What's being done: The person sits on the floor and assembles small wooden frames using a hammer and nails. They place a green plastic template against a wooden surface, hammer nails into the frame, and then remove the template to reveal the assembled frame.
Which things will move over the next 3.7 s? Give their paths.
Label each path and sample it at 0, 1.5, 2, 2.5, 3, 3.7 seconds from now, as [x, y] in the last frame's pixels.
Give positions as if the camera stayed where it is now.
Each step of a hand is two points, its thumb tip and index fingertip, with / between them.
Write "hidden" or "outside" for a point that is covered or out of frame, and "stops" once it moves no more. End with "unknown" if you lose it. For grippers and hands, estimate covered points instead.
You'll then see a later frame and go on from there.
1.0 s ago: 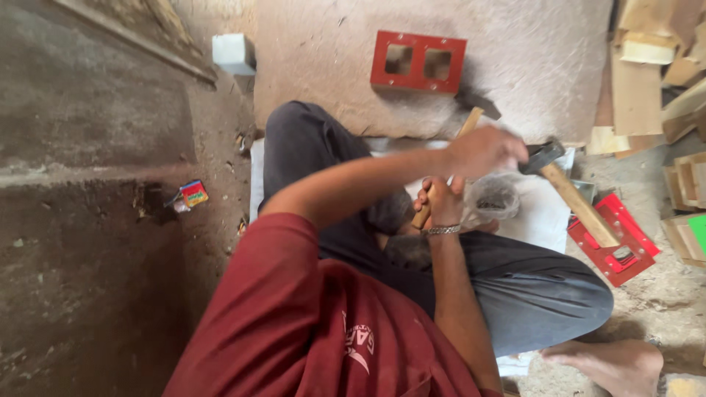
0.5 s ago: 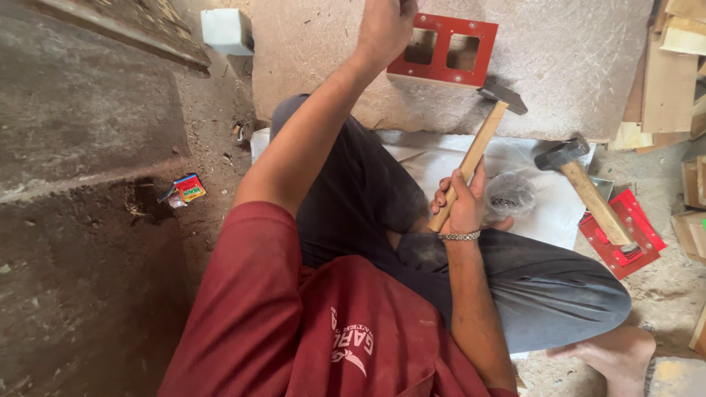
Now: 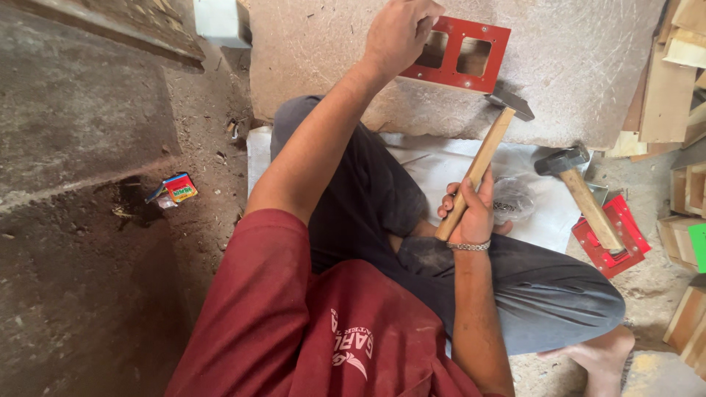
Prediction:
small hammer with long light wooden handle: [485, 158] [458, 65] [453, 64] [456, 66] [532, 134] [480, 52]
left hand: [430, 20]/[436, 13] [431, 22]/[427, 21] [430, 21]/[425, 19] [429, 22]/[422, 20] [415, 19]/[411, 13] [419, 19]/[415, 19]
right hand: [468, 181]/[485, 160] [443, 126]/[468, 86] [444, 126]/[469, 83] [443, 125]/[469, 82] [486, 117]/[509, 99] [456, 123]/[486, 84]

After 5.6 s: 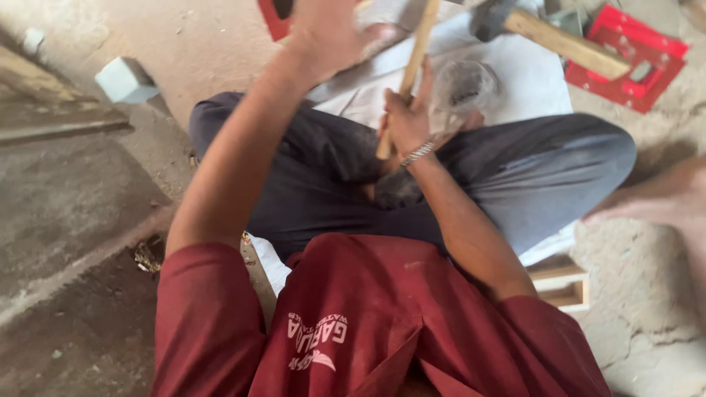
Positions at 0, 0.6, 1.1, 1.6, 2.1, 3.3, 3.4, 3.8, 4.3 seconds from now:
small hammer with long light wooden handle: [416, 61] [419, 50] [424, 50] [403, 77] [396, 54] outside stops
wooden frame with red two-window plate: [281, 15] [281, 15] [281, 15] [281, 15] outside outside stops
left hand: [383, 33]/outside [438, 132]/[438, 129] [471, 108]/[471, 105] [437, 14]/[441, 0] outside outside outside outside outside
right hand: [391, 95]/[428, 64] [388, 100]/[405, 81] [389, 102]/[405, 82] [383, 103]/[415, 67] [371, 98]/[406, 60] [348, 61]/[351, 5] [346, 59]/[348, 3] [351, 61]/[356, 5] [352, 63]/[355, 10]

